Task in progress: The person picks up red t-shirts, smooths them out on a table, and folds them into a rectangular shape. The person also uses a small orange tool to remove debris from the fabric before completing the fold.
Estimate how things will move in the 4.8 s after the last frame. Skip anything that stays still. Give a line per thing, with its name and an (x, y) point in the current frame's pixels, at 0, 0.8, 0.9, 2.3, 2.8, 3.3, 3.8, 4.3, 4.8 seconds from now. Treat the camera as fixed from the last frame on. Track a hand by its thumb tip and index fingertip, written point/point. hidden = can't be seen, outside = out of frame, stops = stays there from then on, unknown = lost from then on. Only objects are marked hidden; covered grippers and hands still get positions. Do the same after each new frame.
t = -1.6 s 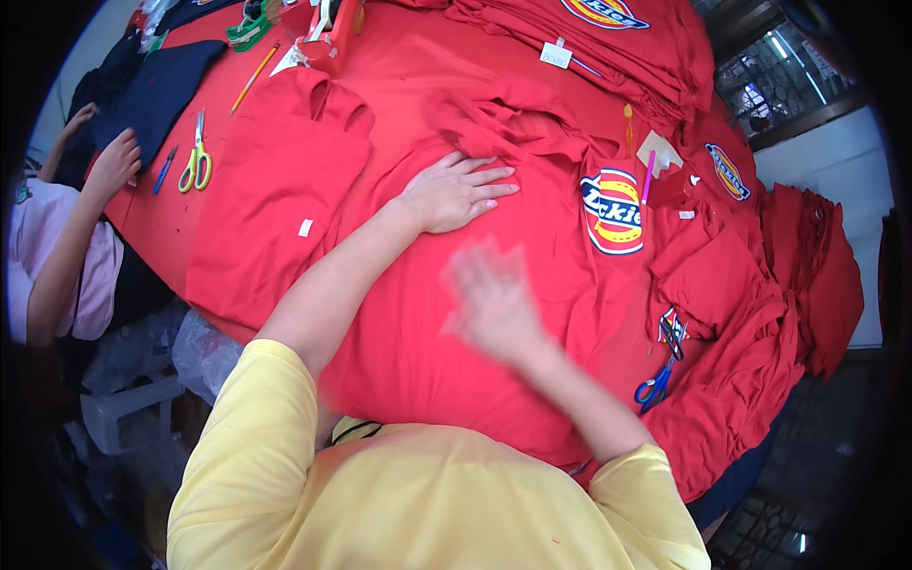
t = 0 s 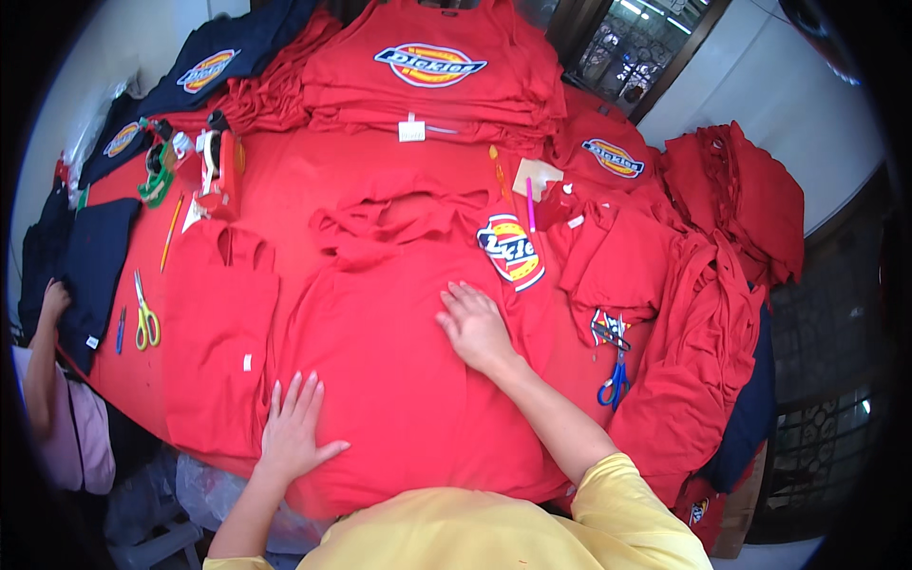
small orange brush: (499, 171) (499, 171) (499, 171) (499, 171) (505, 167) (437, 364) (432, 371) (409, 406) (400, 393)
left hand: (346, 448)/(316, 386) (353, 444)/(324, 384) (352, 445)/(324, 384) (352, 445)/(323, 384) (353, 445)/(324, 386) (376, 363)/(387, 342) (399, 318)/(420, 299) stops
right hand: (442, 313)/(451, 277) (513, 154)/(548, 158) (514, 149)/(549, 154) (393, 454)/(374, 412) (510, 184)/(522, 184) (461, 361)/(473, 358) (453, 352)/(472, 351) (439, 389)/(460, 389) (426, 408)/(448, 403)

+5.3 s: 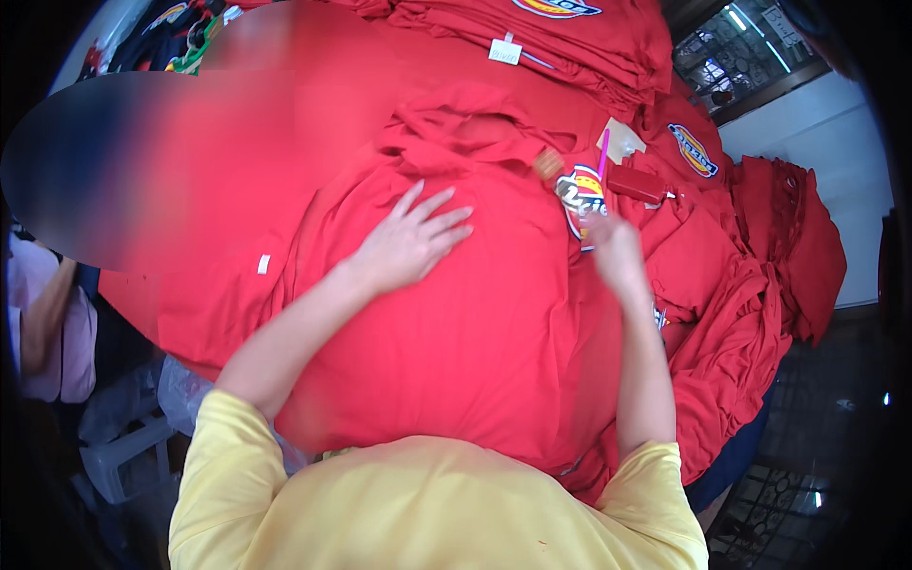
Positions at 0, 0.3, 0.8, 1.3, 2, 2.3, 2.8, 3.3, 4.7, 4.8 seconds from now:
red sleeveless Dickies t-shirt: (442, 278) (442, 278) (445, 308) (454, 303) (397, 199) (406, 339) (378, 329) (610, 454) (431, 256) (429, 267)
small orange brush: (564, 188) (629, 141) (595, 129) stops
left hand: (444, 256)/(467, 236) (405, 427)/(418, 418) (336, 413)/(343, 385) (405, 453)/(414, 440) unknown
right hand: (582, 233)/(578, 229) (632, 152)/(643, 136) (533, 404)/(546, 379) (484, 483)/(478, 476) (511, 368)/(521, 351) (504, 432)/(520, 422) (459, 387)/(491, 370) unknown

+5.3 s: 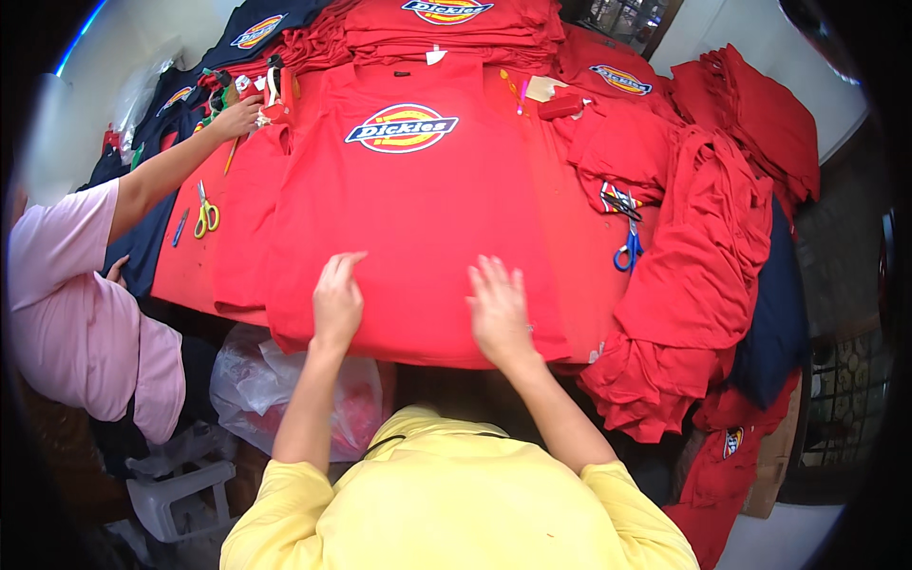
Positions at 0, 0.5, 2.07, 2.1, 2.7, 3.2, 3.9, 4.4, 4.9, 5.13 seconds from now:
red sleeveless Dickies t-shirt: (410, 211) (408, 200) (462, 197) (463, 197) (476, 195) (470, 195) (460, 198) (452, 198) stops
left hand: (347, 276)/(351, 257) (357, 282)/(346, 244) (523, 140)/(521, 132) (523, 141)/(522, 132) (534, 312)/(542, 306) (545, 296)/(546, 289) (525, 217)/(524, 210) (525, 161)/(528, 148) (525, 187)/(524, 146) (523, 182)/(523, 146)
right hand: (472, 301)/(477, 271) (388, 299)/(390, 252) (552, 363)/(564, 366) (551, 364)/(564, 367) (541, 356)/(558, 351) (546, 333)/(555, 340) (532, 340)/(540, 311) (504, 286)/(535, 259) (483, 248)/(527, 222) (495, 337)/(540, 308)

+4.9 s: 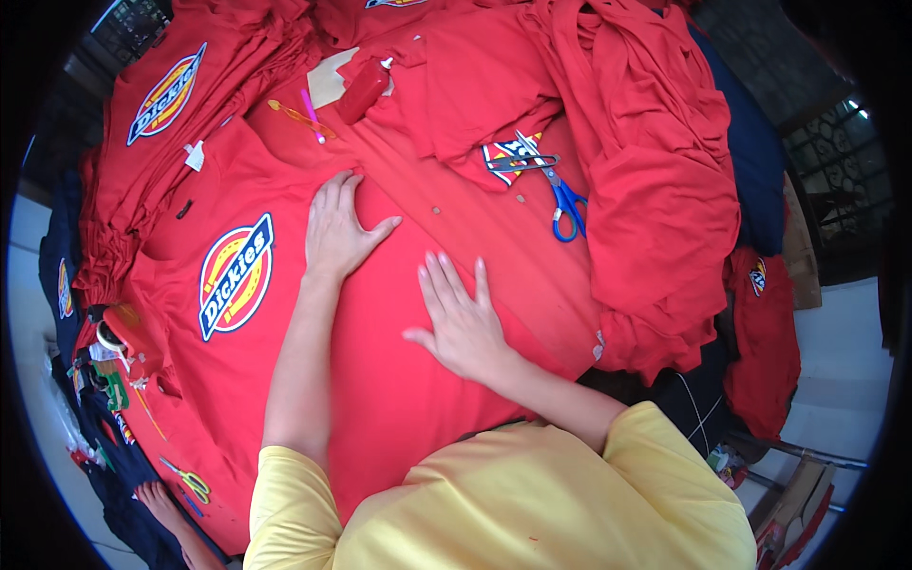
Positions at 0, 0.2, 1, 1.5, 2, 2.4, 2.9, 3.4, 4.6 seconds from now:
red sleeveless Dickies t-shirt: (335, 306) (337, 309) (335, 335) (324, 338) (326, 352) (334, 355) (334, 355) (334, 355) (303, 392)
left hand: (393, 221)/(354, 176) (386, 217)/(352, 178) (488, 342)/(482, 301) (511, 359)/(507, 328) (557, 406)/(568, 380) (573, 414)/(580, 397) (492, 334)/(481, 301) (483, 332)/(474, 303) (331, 513)/(332, 512)
right hand: (407, 335)/(426, 268) (489, 403)/(508, 341) (548, 336)/(559, 332) (561, 338)/(556, 332) (471, 252)/(454, 218) (453, 270)/(433, 235) (552, 393)/(542, 351) (580, 378)/(572, 350) (297, 347)/(286, 339)

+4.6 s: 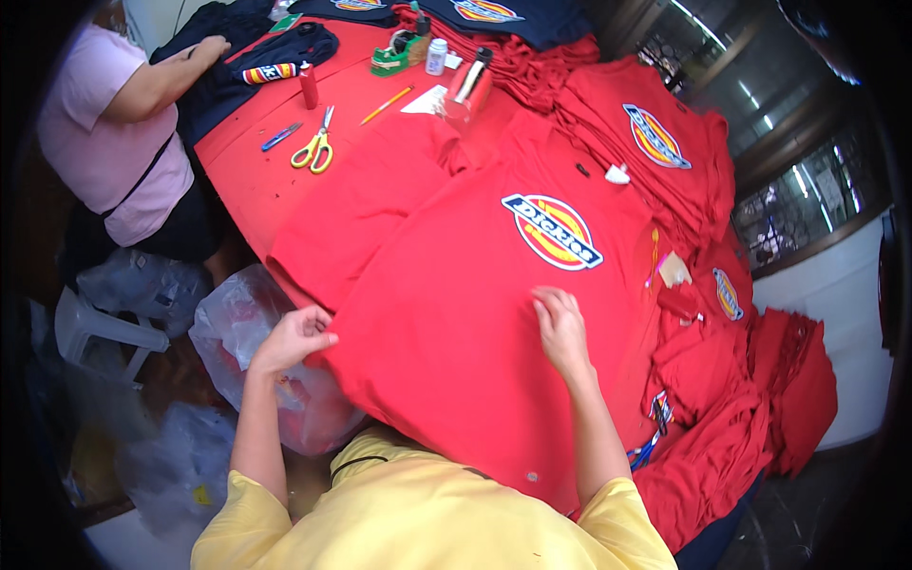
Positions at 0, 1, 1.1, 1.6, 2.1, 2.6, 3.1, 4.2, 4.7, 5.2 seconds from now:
red sleeveless Dickies t-shirt: (484, 306) (483, 286) (482, 285) (474, 278) (466, 293) (466, 301) (464, 296) (495, 299) (515, 300) (472, 294)
left hand: (339, 331)/(333, 330) (390, 266)/(378, 263) (386, 265)/(375, 268) (365, 279)/(361, 279) (336, 352)/(322, 349) (313, 369)/(314, 369) (307, 369)/(306, 371) (438, 412)/(438, 403) (447, 424)/(444, 414) (336, 321)/(329, 309)
right hand: (538, 305)/(536, 292) (476, 184)/(478, 173) (464, 163)/(465, 151) (445, 185)/(450, 177) (416, 215)/(439, 181) (428, 213)/(443, 182) (422, 250)/(409, 214) (457, 200)/(470, 183) (462, 166)/(473, 154) (461, 214)/(451, 205)

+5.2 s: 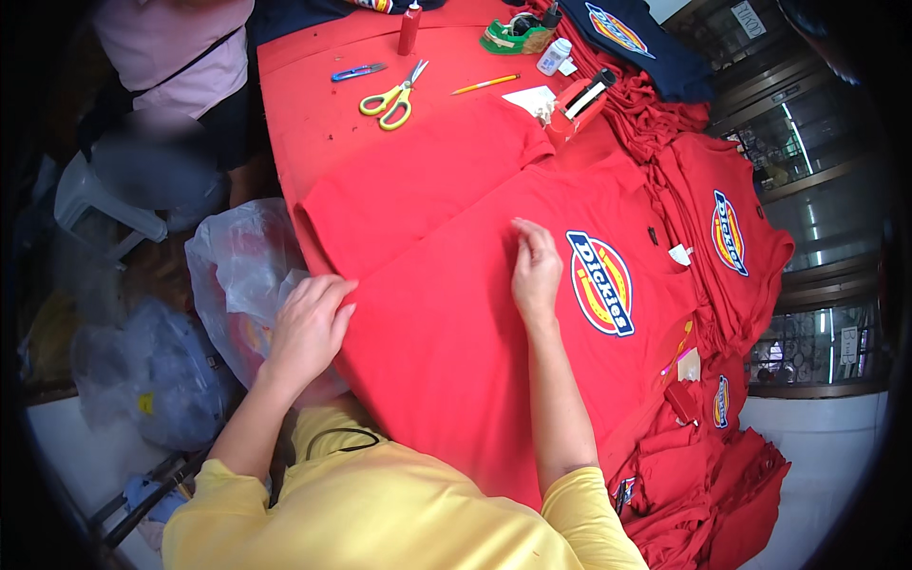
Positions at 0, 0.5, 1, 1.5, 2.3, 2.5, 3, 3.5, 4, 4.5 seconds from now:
red sleeveless Dickies t-shirt: (506, 331) (506, 322) (499, 323) (497, 337) (516, 328) (517, 318) (509, 314) (500, 297) stops
left hand: (349, 309)/(346, 292) (453, 225)/(456, 205) (313, 342)/(324, 319) (302, 307)/(307, 300) (628, 387)/(636, 383) (634, 378)/(639, 369) (571, 429)/(587, 427) (501, 492)/(527, 498) (492, 444)/(510, 441) (472, 348)/(493, 331)
right hand: (523, 237)/(517, 222) (500, 198)/(518, 173) (489, 197)/(521, 170) (528, 313)/(567, 287) (463, 529)/(471, 534) (460, 527)/(464, 535) (467, 536)/(470, 541) (475, 536)/(475, 539) (533, 532)/(537, 527) (539, 460)/(540, 456)

